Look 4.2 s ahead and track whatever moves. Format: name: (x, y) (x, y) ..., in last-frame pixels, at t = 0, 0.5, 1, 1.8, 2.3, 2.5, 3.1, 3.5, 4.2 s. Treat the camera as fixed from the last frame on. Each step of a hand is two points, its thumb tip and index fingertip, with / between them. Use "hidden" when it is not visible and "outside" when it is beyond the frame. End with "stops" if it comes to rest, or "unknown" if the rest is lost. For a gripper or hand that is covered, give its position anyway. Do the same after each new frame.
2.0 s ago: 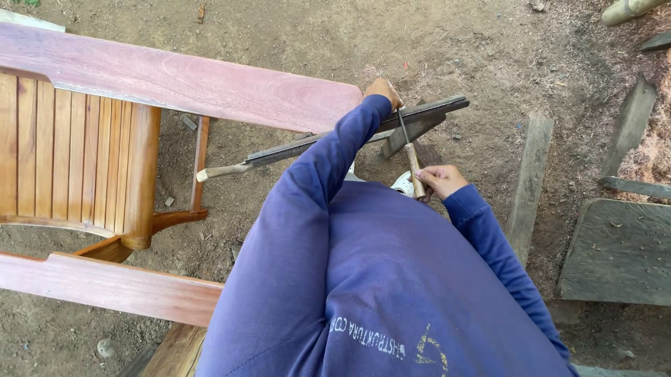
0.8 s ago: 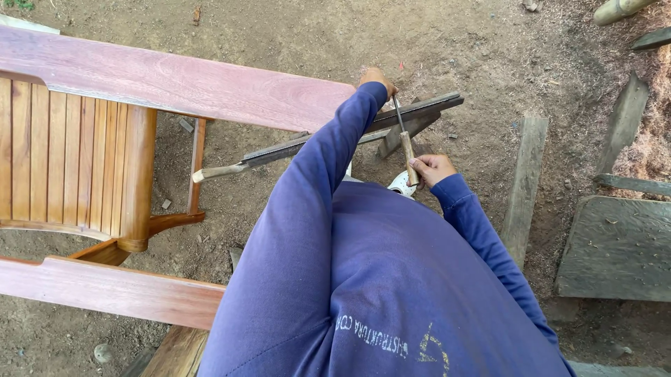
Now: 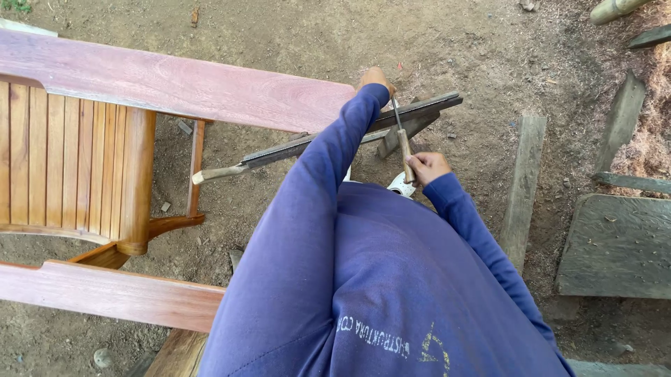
metal file with wooden handle: (402, 133) (405, 143) (403, 140) (403, 143) (403, 140) (399, 135) (398, 130) (398, 145) (390, 142)
right hand: (407, 156)/(404, 166) (411, 168)/(408, 177) (410, 165)/(406, 174) (410, 170)/(407, 177) (410, 167)/(406, 174) (401, 161)/(399, 170) (401, 156)/(398, 164) (403, 173)/(400, 181) (390, 168)/(387, 179)

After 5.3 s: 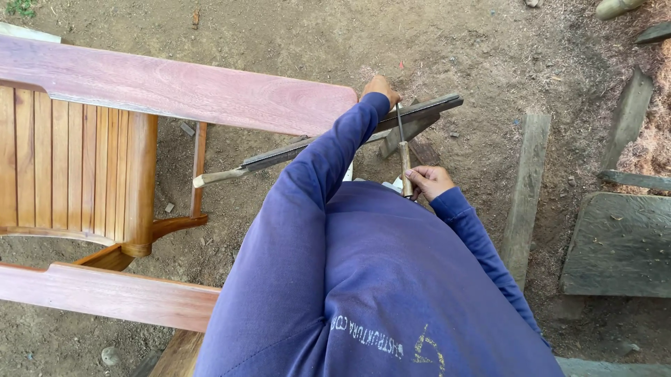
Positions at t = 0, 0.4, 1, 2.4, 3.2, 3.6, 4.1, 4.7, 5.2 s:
right hand: (408, 172)/(402, 178) (408, 174)/(404, 180) (409, 175)/(408, 184) (401, 186)/(400, 191) (399, 171)/(399, 178) (400, 174)/(399, 177) (402, 170)/(402, 173) (399, 179)/(400, 184) (397, 185)/(399, 188)

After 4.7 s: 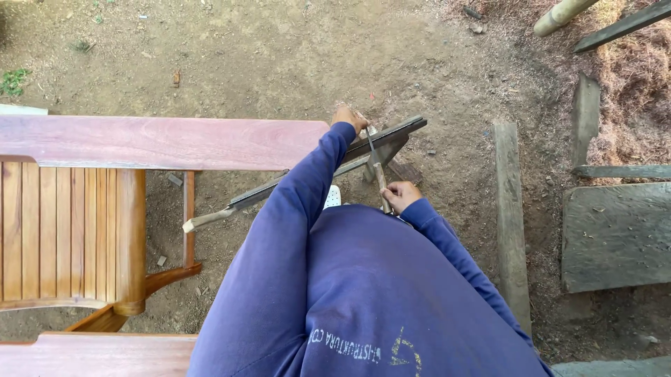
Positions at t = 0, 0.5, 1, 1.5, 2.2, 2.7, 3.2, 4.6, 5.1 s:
metal file with wooden handle: (376, 165) (377, 170) (372, 174) (370, 175) (371, 180) stops
left hand: (370, 123)/(357, 125) (371, 125)/(354, 124) (365, 128)/(348, 124) (359, 132)/(346, 136) (364, 138)/(349, 141) (365, 136)/(352, 140) (364, 137)/(354, 140) (359, 139)/(350, 144) (367, 137)/(358, 142)
right hand: (381, 190)/(383, 196) (381, 196)/(383, 199) (377, 199)/(380, 201) (379, 198)/(381, 199) (376, 208)/(380, 211) stops

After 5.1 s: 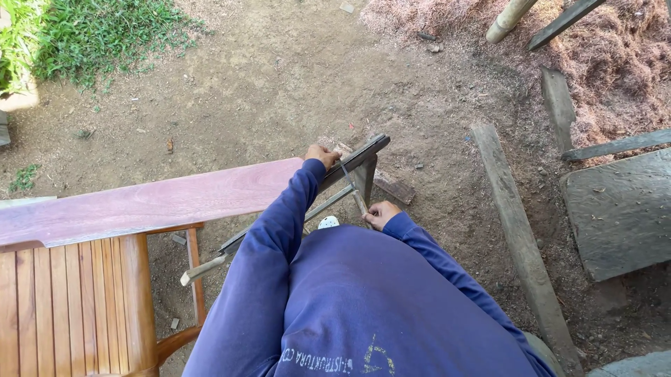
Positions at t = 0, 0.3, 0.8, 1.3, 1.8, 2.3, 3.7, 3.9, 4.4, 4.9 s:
right hand: (363, 217)/(368, 218) (364, 214)/(368, 216) (365, 214)/(370, 214) (367, 214)/(370, 212) (369, 219)/(373, 216) (370, 219)/(374, 215) (372, 218)/(377, 213) stops

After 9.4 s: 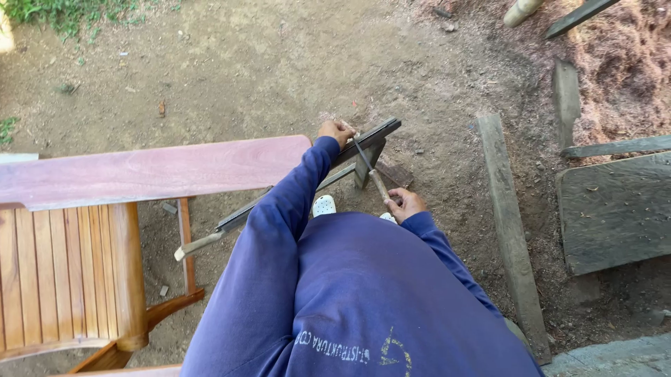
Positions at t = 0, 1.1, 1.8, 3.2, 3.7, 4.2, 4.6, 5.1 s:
right hand: (385, 201)/(388, 194) (383, 202)/(386, 197) (385, 204)/(388, 201) (382, 215)/(386, 210) stops

